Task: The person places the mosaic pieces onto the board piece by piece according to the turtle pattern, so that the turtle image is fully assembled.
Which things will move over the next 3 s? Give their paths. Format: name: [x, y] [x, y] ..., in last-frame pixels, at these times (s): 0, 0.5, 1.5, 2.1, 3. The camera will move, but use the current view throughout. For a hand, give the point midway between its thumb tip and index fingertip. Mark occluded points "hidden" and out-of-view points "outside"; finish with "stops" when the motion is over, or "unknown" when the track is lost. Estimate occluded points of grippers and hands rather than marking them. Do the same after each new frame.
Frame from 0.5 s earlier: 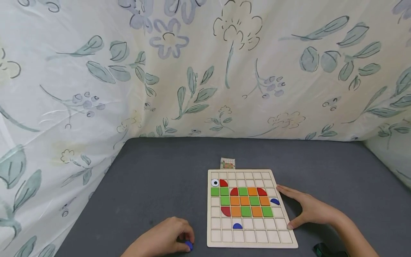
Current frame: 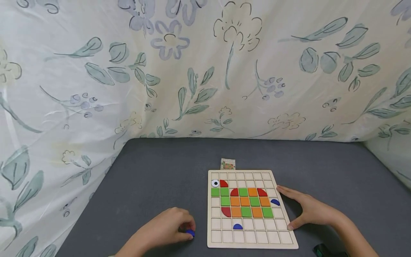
blue semicircle mosaic piece: [191, 233] [216, 213] [261, 218] [262, 224] [261, 226]
left hand: [194, 238] [221, 217] [264, 223] [264, 229] [264, 232]

